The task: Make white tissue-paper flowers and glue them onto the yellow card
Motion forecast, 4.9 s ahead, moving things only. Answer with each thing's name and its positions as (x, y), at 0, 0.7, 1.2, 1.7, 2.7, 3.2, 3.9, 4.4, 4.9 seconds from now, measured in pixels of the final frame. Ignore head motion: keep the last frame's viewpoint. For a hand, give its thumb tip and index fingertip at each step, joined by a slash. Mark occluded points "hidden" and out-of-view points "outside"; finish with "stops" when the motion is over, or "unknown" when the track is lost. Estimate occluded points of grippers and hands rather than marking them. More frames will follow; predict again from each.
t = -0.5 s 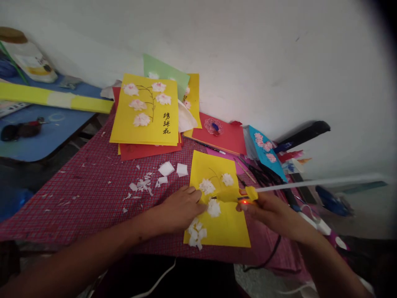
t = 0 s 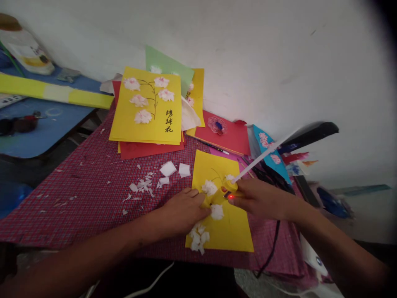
yellow hot glue gun: (223, 190) (223, 191) (224, 191) (225, 194) (283, 221) stops
white tissue-paper petal: hidden hidden hidden hidden hidden hidden (208, 222) (198, 204) (195, 200)
left hand: (200, 216)/(205, 214) (201, 217)/(205, 214) (200, 217)/(205, 215) (201, 216)/(204, 214) (209, 237)/(216, 238) (212, 241)/(211, 243) (209, 218)/(208, 220) (192, 207)/(201, 194) (195, 203)/(195, 201)
right hand: (230, 199)/(238, 201) (228, 199)/(237, 202) (230, 199)/(237, 202) (232, 202)/(240, 206) (284, 228)/(273, 230) stops

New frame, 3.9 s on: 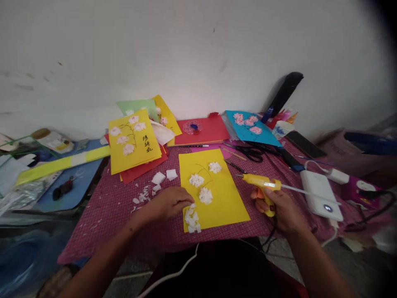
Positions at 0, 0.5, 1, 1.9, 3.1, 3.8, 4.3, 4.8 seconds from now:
white tissue-paper petal: (192, 206) (184, 195) (183, 194) hidden (198, 191) stops
left hand: (191, 202)/(194, 205) (179, 199)/(184, 187) (183, 196)/(185, 194) (183, 199)/(185, 199) (196, 195)/(199, 197) (196, 194)/(199, 194) (194, 194)/(199, 194) (197, 193)/(196, 196)

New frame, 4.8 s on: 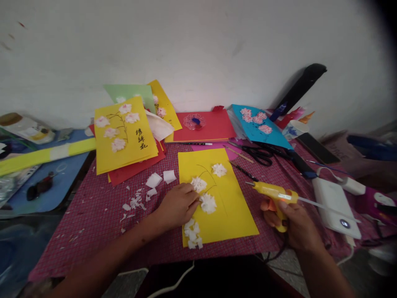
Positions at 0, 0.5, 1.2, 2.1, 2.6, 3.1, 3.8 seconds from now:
left hand: (199, 202)/(197, 204) (200, 202)/(198, 204) (199, 202)/(199, 205) (197, 204)/(198, 207) (188, 213)/(191, 216) (191, 219)/(198, 219) (189, 216)/(194, 220)

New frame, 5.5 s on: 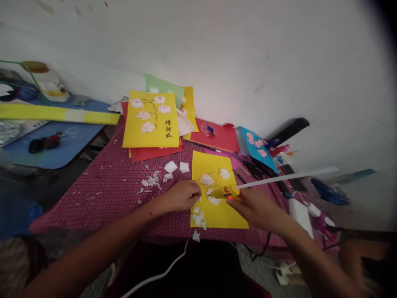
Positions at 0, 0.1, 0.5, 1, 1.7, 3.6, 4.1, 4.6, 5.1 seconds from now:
yellow hot glue gun: (225, 192) (223, 192) (218, 190) (217, 191) (218, 191) (243, 192) (261, 204) stops

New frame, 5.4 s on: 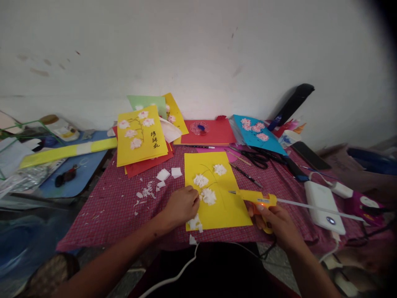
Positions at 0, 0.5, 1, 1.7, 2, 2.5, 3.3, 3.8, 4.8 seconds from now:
yellow hot glue gun: (258, 199) (259, 199) (260, 199) (260, 199) (260, 200) (258, 198) (259, 199) (267, 205) (227, 217)
left hand: (196, 199)/(194, 203) (201, 198)/(198, 202) (198, 199)/(195, 204) (201, 197)/(199, 202) (188, 196)/(194, 190) (192, 234)/(201, 223) (193, 244)/(189, 248) (196, 221)/(196, 226) (199, 216)/(198, 220)
right hand: (258, 205)/(253, 216) (259, 205)/(254, 216) (259, 206)/(253, 216) (259, 205)/(252, 215) (259, 205)/(252, 215) (258, 206)/(253, 214) (259, 206)/(252, 214) (267, 214)/(257, 218) (227, 227)/(224, 217)

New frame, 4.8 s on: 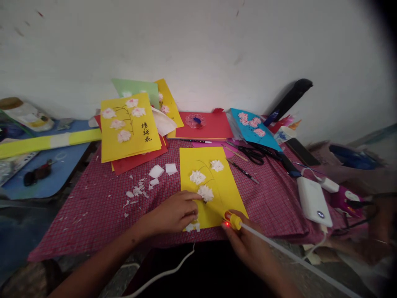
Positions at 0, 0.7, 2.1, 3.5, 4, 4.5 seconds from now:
yellow hot glue gun: (225, 215) (221, 214) (223, 213) (252, 208) stops
left hand: (196, 216)/(195, 220) (196, 216)/(195, 219) (196, 216)/(195, 220) (183, 204)/(189, 206) (187, 203)/(192, 204) (193, 205)/(192, 208)
right hand: (226, 226)/(222, 216) (222, 224)/(220, 216) (223, 222)/(220, 215) (252, 215)/(246, 226) stops

